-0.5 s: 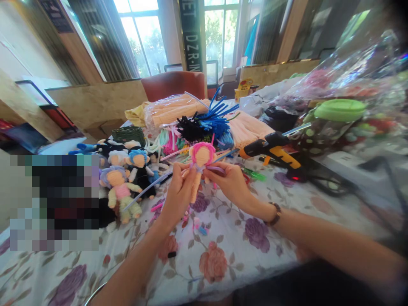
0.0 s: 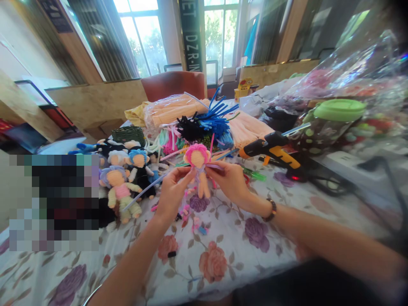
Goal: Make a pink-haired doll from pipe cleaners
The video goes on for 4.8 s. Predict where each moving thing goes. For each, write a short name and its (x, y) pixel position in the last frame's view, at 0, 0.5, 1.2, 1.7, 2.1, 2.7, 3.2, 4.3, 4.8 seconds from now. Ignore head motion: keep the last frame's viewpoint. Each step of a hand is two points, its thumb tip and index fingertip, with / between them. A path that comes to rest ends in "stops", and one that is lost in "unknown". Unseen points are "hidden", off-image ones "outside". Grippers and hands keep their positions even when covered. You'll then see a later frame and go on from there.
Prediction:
left hand: (197, 171)/(194, 170) (195, 171)/(192, 172) (196, 172)/(195, 171) (199, 176)/(197, 175) (199, 176)/(192, 179) (201, 177)/(200, 175) (201, 175)/(200, 173) (200, 175)/(196, 171) (201, 175)/(195, 173)
right hand: (206, 169)/(202, 170) (207, 169)/(201, 169) (206, 172)/(204, 176) (206, 172)/(203, 176) (205, 171)/(202, 174) (204, 172)/(201, 175) (197, 181)/(198, 177) (201, 176)/(197, 173) (200, 174)/(199, 173)

